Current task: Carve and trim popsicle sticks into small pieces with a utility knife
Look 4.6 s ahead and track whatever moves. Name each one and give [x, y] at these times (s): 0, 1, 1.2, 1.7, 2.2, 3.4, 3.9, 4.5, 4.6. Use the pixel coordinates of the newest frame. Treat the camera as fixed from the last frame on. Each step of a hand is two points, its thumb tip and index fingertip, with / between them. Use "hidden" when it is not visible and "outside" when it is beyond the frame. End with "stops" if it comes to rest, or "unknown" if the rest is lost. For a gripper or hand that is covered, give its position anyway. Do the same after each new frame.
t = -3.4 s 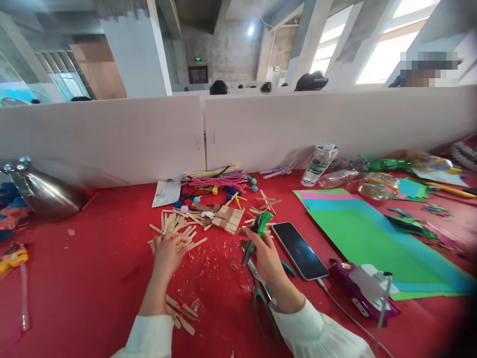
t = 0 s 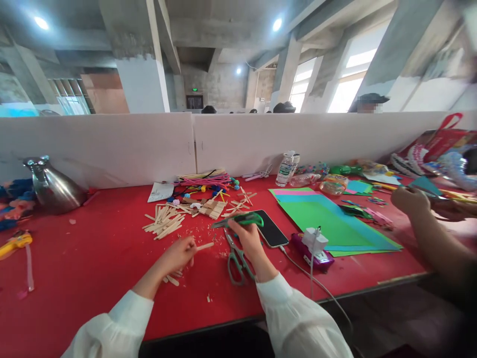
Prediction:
green utility knife: [240, 221] [232, 270] [237, 267] [224, 267] [230, 259] [223, 273] [225, 273] [224, 278] [224, 277]
wooden popsicle stick: [201, 248] [208, 261] [209, 262] [210, 257] stops
left hand: [198, 248]/[198, 250] [202, 258]/[203, 267] [199, 260]/[199, 268] [203, 256]/[203, 264] [202, 257]/[200, 260] [201, 257]/[198, 266] [198, 255]/[196, 259] [200, 258]/[195, 265] [199, 258]/[195, 264]
right hand: [227, 218]/[227, 219] [223, 276]/[224, 256] [228, 274]/[228, 253] [232, 279]/[219, 251] [236, 257]/[234, 253] [227, 282]/[218, 262] [228, 281]/[219, 262] [228, 285]/[219, 266] [228, 285]/[219, 266]

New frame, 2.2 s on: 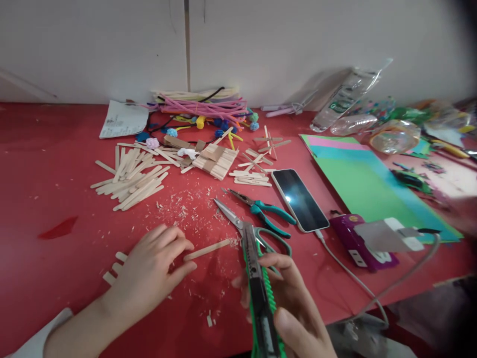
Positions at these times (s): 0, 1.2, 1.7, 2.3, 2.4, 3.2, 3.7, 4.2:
green utility knife: [259, 293] [234, 294] [238, 296] [235, 300] stops
left hand: [195, 255]/[191, 253] [193, 252]/[188, 264] [188, 251]/[184, 256] [190, 252]/[182, 263] [190, 252]/[182, 263] [188, 256]/[185, 265] stops
right hand: [282, 311]/[259, 268] [242, 310]/[223, 269] [244, 311]/[226, 269] [243, 316]/[225, 275] [243, 315]/[225, 274] [244, 319]/[225, 280] stops

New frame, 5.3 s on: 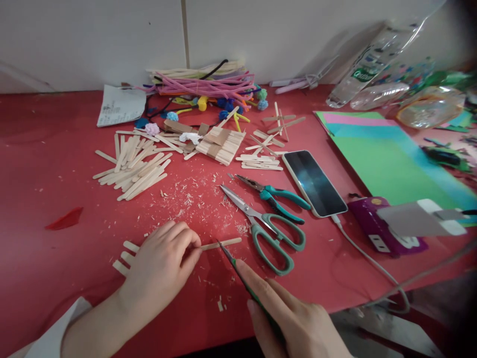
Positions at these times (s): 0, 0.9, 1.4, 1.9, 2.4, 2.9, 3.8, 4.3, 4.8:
left hand: [196, 244]/[193, 254] [184, 246]/[196, 243] [198, 250]/[195, 259] [197, 243]/[198, 250] [189, 247]/[199, 249] [193, 254]/[201, 244] [200, 244]/[198, 256] [204, 243]/[203, 251] [203, 241]/[202, 258]

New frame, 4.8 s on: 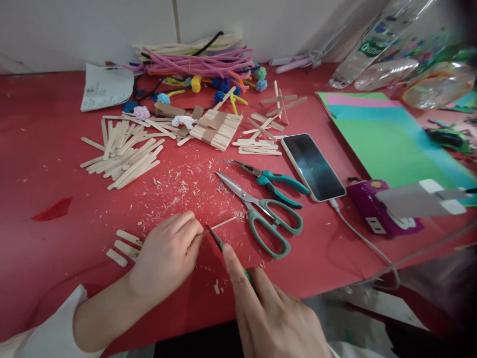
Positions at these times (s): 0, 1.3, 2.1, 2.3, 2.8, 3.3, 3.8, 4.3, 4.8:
green utility knife: [238, 266] [237, 274] [234, 273] [233, 270] [234, 272] [234, 273] [254, 279] [244, 275] [241, 276]
left hand: [197, 228]/[196, 245] [194, 234]/[195, 246] [197, 234]/[195, 246] [197, 234]/[196, 245] [198, 235]/[196, 246] [198, 235]/[196, 247] [205, 233]/[195, 243] stops
right hand: [248, 293]/[231, 249] [247, 301]/[232, 257] [246, 298]/[230, 256] [245, 302]/[230, 257] [244, 299]/[231, 256] [242, 295]/[231, 255] [259, 297]/[250, 254] [251, 292]/[242, 254] [248, 294]/[240, 255]

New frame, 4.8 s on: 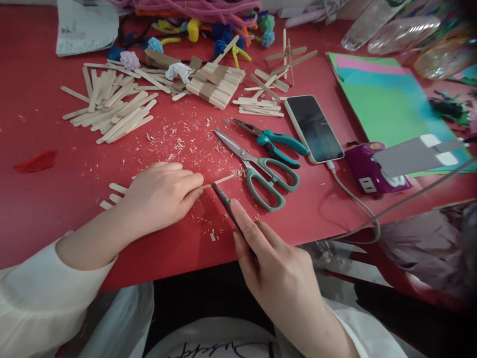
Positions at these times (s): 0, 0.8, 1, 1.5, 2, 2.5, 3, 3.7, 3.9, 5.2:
left hand: [200, 188]/[186, 198] [184, 166]/[179, 174] [198, 184]/[190, 187] [204, 184]/[198, 193] [202, 183]/[195, 194] [200, 184]/[195, 194] [201, 186]/[194, 193] [202, 186]/[196, 196] [202, 186]/[196, 197] [202, 182]/[198, 194]

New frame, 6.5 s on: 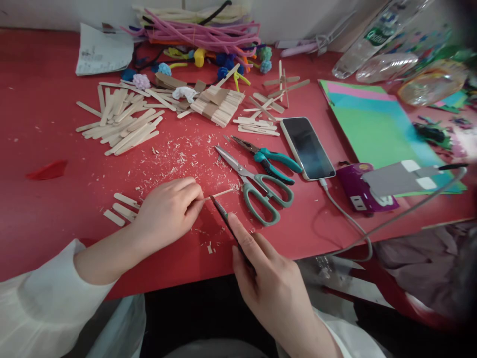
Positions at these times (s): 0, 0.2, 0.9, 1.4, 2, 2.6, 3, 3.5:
green utility knife: [233, 234] [233, 234] [232, 233] [232, 232] [231, 227] [231, 230] [230, 226] [229, 224]

